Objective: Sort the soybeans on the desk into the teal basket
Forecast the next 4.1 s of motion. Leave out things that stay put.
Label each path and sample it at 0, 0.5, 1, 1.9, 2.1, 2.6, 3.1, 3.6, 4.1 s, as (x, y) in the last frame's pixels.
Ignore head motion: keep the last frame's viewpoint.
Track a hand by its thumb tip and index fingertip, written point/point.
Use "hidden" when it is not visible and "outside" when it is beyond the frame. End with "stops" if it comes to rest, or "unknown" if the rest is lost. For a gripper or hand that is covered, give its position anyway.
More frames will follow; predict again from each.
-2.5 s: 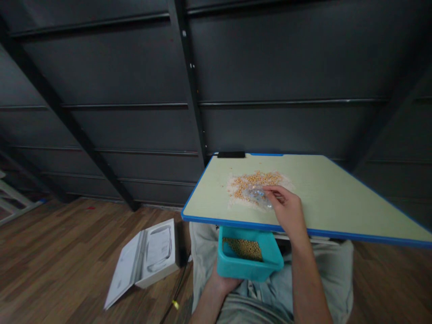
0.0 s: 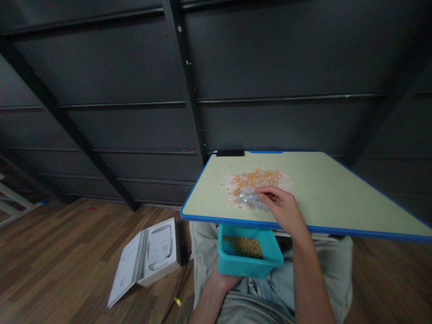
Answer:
right hand: (260, 194)/(255, 194) (258, 198)/(252, 198) stops

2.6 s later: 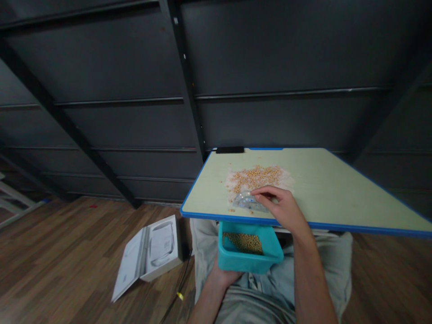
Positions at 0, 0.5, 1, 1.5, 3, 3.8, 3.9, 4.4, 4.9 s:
clear plastic protractor: (250, 201) (251, 201) (250, 202) (249, 203) (246, 207) (254, 194) stops
right hand: (256, 196)/(251, 196) (256, 196)/(251, 196) (257, 196)/(251, 196) (255, 197)/(251, 197) (252, 202)/(248, 202) (261, 188)/(257, 187) stops

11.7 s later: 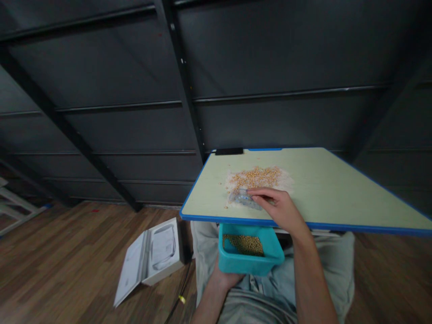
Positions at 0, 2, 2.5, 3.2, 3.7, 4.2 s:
clear plastic protractor: (246, 198) (242, 207) (250, 195) (253, 192) (252, 195) (251, 197)
left hand: (238, 242)/(246, 237) (237, 236)/(245, 228) (239, 241)/(245, 238) stops
right hand: (254, 197)/(246, 195) (252, 203)/(244, 203) (258, 193)/(252, 190) (259, 191)/(252, 184) (259, 192)/(252, 187) (258, 194)/(250, 190)

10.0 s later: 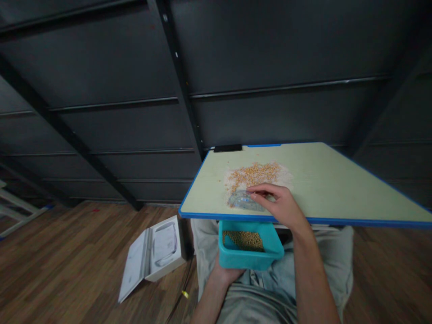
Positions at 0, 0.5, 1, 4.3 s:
clear plastic protractor: (245, 201) (246, 199) (252, 190) (243, 204)
right hand: (252, 196)/(246, 193) (252, 195)/(246, 193) (259, 186)/(254, 184) (250, 197)/(245, 196)

